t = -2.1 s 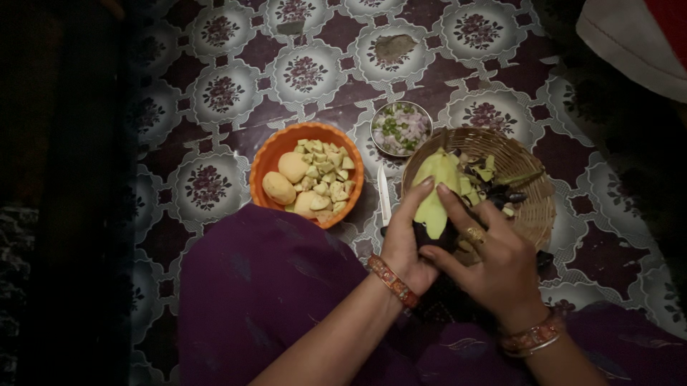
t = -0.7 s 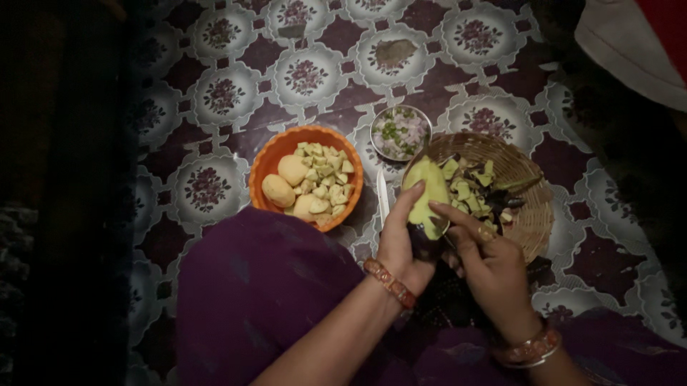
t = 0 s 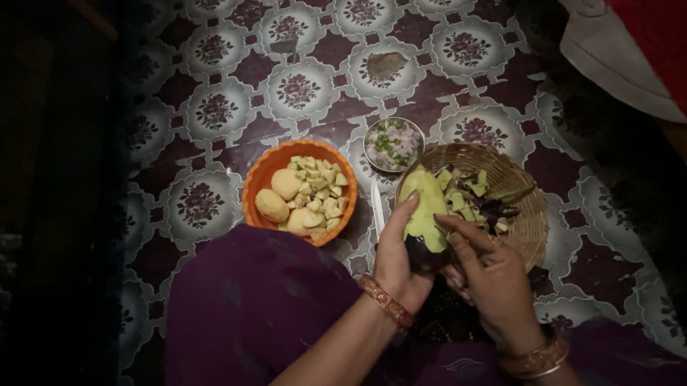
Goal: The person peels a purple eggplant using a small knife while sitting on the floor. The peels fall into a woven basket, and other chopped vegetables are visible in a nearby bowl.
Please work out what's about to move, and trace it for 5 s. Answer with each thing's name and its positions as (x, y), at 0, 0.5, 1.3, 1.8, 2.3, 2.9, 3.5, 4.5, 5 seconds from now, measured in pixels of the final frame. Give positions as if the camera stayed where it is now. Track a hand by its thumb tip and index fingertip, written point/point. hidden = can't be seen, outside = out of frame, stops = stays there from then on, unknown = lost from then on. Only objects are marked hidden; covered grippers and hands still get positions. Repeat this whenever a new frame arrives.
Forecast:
partly peeled purple eggplant: (425, 217) (426, 212) (417, 220) (414, 219) (417, 217) (417, 217) (417, 225) (423, 233) (422, 231)
dark-handled peeling knife: (455, 255) (459, 253) (489, 260) (475, 274) (472, 291) (470, 222) (474, 225) (451, 260) (430, 260)
left hand: (409, 200)/(431, 194) (409, 193)/(432, 187) (396, 197)/(425, 196) (393, 195)/(421, 196) (403, 199)/(415, 198) (405, 198)/(422, 197) (399, 205)/(422, 203) (413, 214)/(418, 206) (412, 215)/(418, 205)
right hand: (452, 240)/(438, 220) (458, 240)/(437, 230) (488, 217)/(469, 232) (488, 221)/(465, 235) (481, 250)/(467, 250) (463, 248)/(468, 221) (460, 246)/(483, 207) (404, 289)/(430, 209) (406, 284)/(420, 223)

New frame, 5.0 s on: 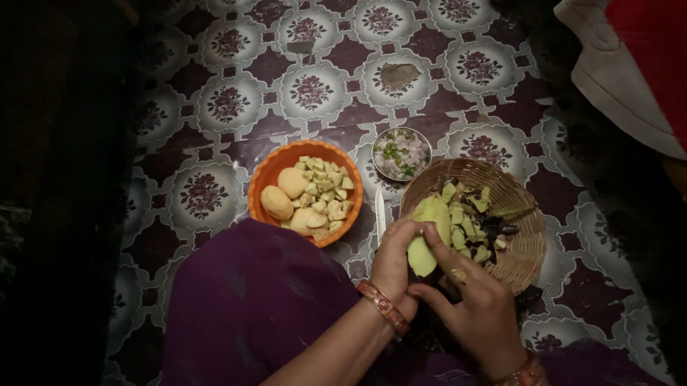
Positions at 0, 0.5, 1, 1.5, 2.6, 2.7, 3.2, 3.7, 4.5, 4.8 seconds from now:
partly peeled purple eggplant: (427, 240) (426, 236) (433, 240) (443, 234) (427, 235) (427, 236) (429, 238) (429, 237) (422, 238) (421, 235)
dark-handled peeling knife: (435, 270) (415, 268) (452, 276) (468, 284) (497, 269) (490, 245) (465, 272) hidden hidden hidden
left hand: (420, 224)/(425, 214) (417, 225)/(418, 218) (429, 221)/(436, 214) (436, 215)/(440, 202) (414, 212)/(440, 216) (414, 212)/(440, 215) (417, 216)/(442, 217) (418, 216)/(440, 220) (407, 219)/(432, 221) (399, 214)/(430, 219)
right hand: (410, 291)/(429, 232) (421, 289)/(416, 251) (454, 269)/(440, 244) (469, 274)/(448, 246) (506, 229)/(514, 204) (470, 241)/(486, 198) (415, 293)/(445, 217) (422, 291)/(439, 224) (423, 287)/(428, 242) (418, 288)/(417, 261)

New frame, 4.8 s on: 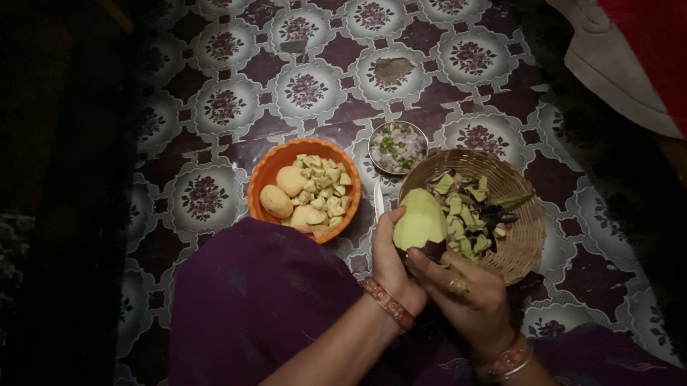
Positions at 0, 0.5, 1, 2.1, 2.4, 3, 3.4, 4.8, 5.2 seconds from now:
dark-handled peeling knife: hidden (475, 232) (482, 260) hidden hidden (430, 262) (468, 256) hidden hidden
right hand: (418, 281)/(415, 254) (478, 228)/(487, 189) (496, 218)/(465, 213) (409, 277)/(426, 218) (409, 278)/(418, 225) (421, 268)/(417, 230) (475, 232)/(459, 207) (418, 275)/(407, 243) (420, 281)/(414, 251)

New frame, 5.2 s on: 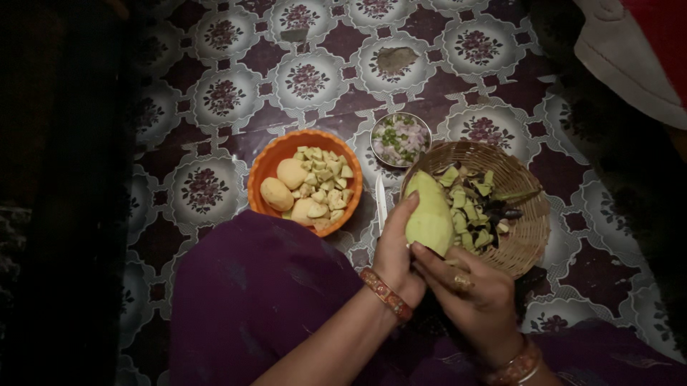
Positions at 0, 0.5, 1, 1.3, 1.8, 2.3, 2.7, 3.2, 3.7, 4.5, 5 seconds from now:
partly peeled purple eggplant: (428, 217) (423, 217) (432, 216) (422, 214) (424, 216) (424, 217) (430, 218) (451, 221) (452, 223) (457, 227) (450, 224)
dark-handled peeling knife: hidden (446, 254) (471, 269) (506, 251) (512, 222) (517, 227) (511, 228) (497, 224) (502, 220) (503, 215) (529, 224)
left hand: (411, 196)/(429, 198) (403, 193)/(432, 198) (408, 190)/(444, 195) (396, 193)/(426, 191) (401, 192)/(425, 190) (402, 193)/(428, 190) (410, 193)/(431, 189) (432, 197)/(464, 199) (439, 199)/(469, 206) (446, 203)/(475, 207) (438, 197)/(472, 203)
right hand: (422, 277)/(416, 246) (445, 253)/(436, 229) (483, 258)/(472, 236) (504, 223)/(502, 188) (501, 218)/(501, 220) (491, 221)/(499, 234) (473, 231)/(504, 198) (481, 239)/(514, 184) (483, 240)/(514, 181) (493, 232)/(509, 184) (515, 219)/(536, 183)

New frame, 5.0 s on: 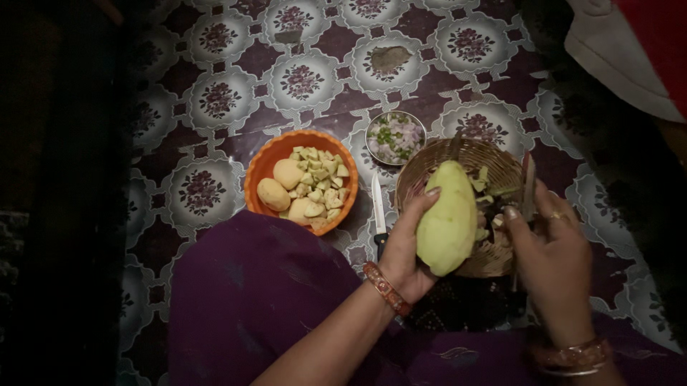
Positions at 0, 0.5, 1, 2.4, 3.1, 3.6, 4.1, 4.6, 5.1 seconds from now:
partly peeled purple eggplant: (447, 219) (438, 218) (430, 213) (439, 214) (432, 213) (428, 214) (434, 210) (446, 205) (426, 206)
dark-handled peeling knife: (524, 218) (509, 233) (515, 228) (462, 253) (523, 226) (492, 239) (497, 258) (483, 277) (488, 263)
left hand: (434, 192)/(468, 198) (416, 191)/(451, 200) (406, 187)/(442, 189) (428, 191)/(457, 197) (415, 189)/(454, 193) (412, 190)/(440, 195) (401, 185)/(427, 182) (420, 189)/(432, 182) (402, 187)/(427, 185)
right hand: (510, 213)/(530, 176) (504, 217)/(506, 182) (506, 216)/(501, 188) (434, 265)/(425, 250) (531, 227)/(506, 216) (500, 207)/(483, 185) (518, 208)/(478, 205) (487, 231)/(479, 219) (481, 243)/(476, 218)

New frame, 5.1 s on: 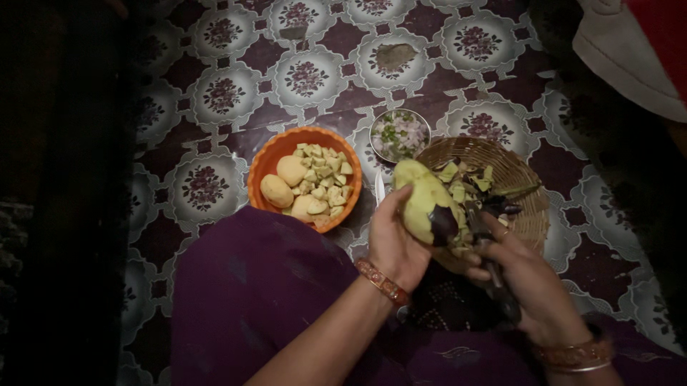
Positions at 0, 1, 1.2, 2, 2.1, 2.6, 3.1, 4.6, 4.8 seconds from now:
partly peeled purple eggplant: (428, 205) (421, 211) (427, 215) (440, 215) (440, 216) (437, 214) (439, 221) stops
dark-handled peeling knife: (491, 263) (473, 237) (461, 244) hidden hidden hidden (492, 230) (491, 234) (491, 239)
left hand: (405, 185)/(430, 183) (407, 188)/(423, 183) (418, 190)/(435, 189) (427, 196)/(447, 198) (428, 195)/(450, 197) (423, 193)/(447, 199) (427, 199)/(447, 198) stops
right hand: (483, 242)/(478, 217) (438, 246)/(465, 187) (419, 264)/(449, 195) (424, 263)/(438, 216) (423, 264)/(435, 220) (427, 263)/(427, 236) (509, 215)/(501, 180) (507, 208)/(478, 199) (505, 210)/(475, 201)

